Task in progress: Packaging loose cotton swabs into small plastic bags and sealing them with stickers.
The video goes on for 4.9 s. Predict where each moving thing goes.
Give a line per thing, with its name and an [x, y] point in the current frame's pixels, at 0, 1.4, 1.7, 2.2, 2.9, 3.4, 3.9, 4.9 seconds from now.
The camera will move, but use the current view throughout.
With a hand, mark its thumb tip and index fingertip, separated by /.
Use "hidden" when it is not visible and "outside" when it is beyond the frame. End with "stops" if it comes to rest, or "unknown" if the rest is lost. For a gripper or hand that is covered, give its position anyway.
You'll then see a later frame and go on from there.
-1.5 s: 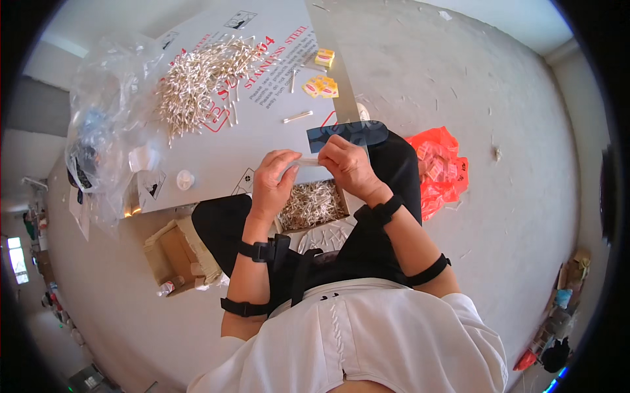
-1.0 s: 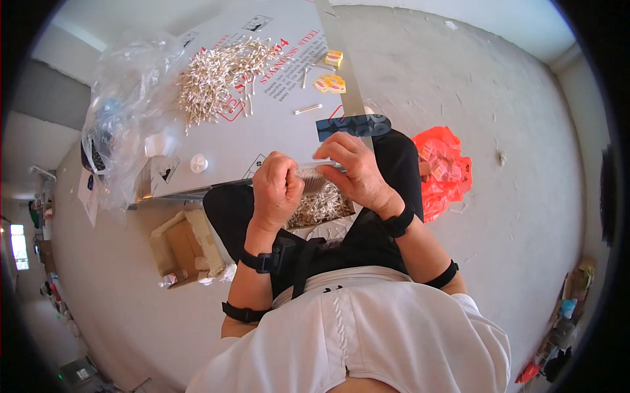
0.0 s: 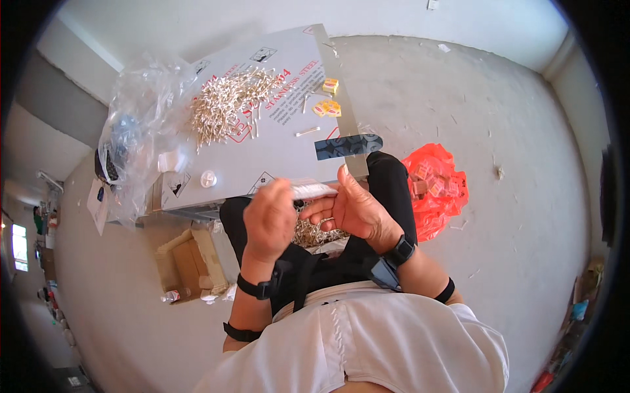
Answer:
small clear bag of cotton swabs: [311, 191] [310, 207] [306, 203] [311, 202] [314, 199] [294, 187] [313, 187] [313, 192]
left hand: [289, 199]/[291, 187] [333, 214]/[325, 193] [317, 203]/[318, 191] [293, 201]/[312, 187] [320, 205]/[312, 185] [280, 176]/[273, 166] [275, 174]/[303, 179] [302, 177]/[302, 179]
right hand: [328, 173]/[309, 203] [315, 209]/[304, 195] [317, 208]/[308, 194] [315, 208]/[307, 196] [314, 206]/[305, 191] [321, 206]/[315, 197] [317, 197]/[312, 180] [313, 200]/[314, 186]

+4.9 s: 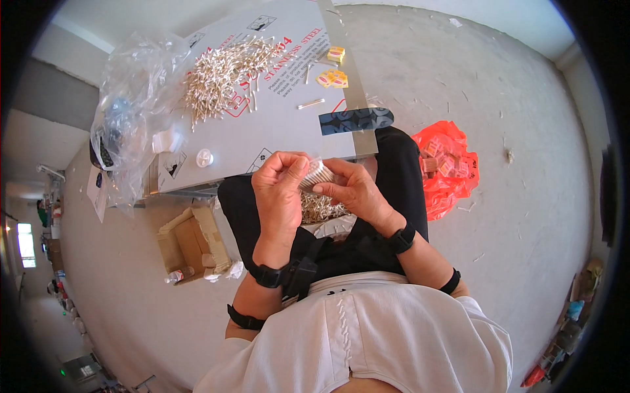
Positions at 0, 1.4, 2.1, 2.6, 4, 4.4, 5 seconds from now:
left hand: [303, 159]/[303, 161] [290, 189]/[296, 168] [298, 173]/[294, 170] [322, 188]/[319, 167] [316, 176]/[306, 162] [316, 178]/[306, 162] [321, 188]/[316, 170]
right hand: [316, 183]/[317, 167] [321, 182]/[316, 174] [330, 174]/[324, 158] [333, 176]/[327, 151] [321, 183]/[315, 181] [321, 182]/[316, 178] [327, 183]/[323, 162]

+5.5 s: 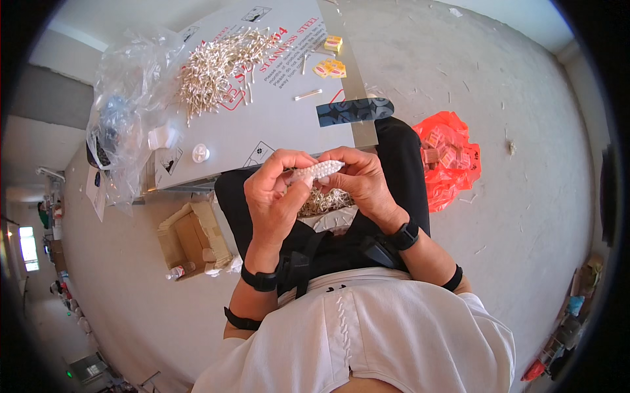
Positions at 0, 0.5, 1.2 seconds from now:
small clear bag of cotton swabs: [317, 172] [308, 167] [305, 160]
left hand: [305, 178]/[309, 165] [286, 158]/[287, 149] [277, 154]/[278, 148]
right hand: [324, 177]/[320, 163] [321, 192]/[314, 166] [328, 179]/[320, 163]

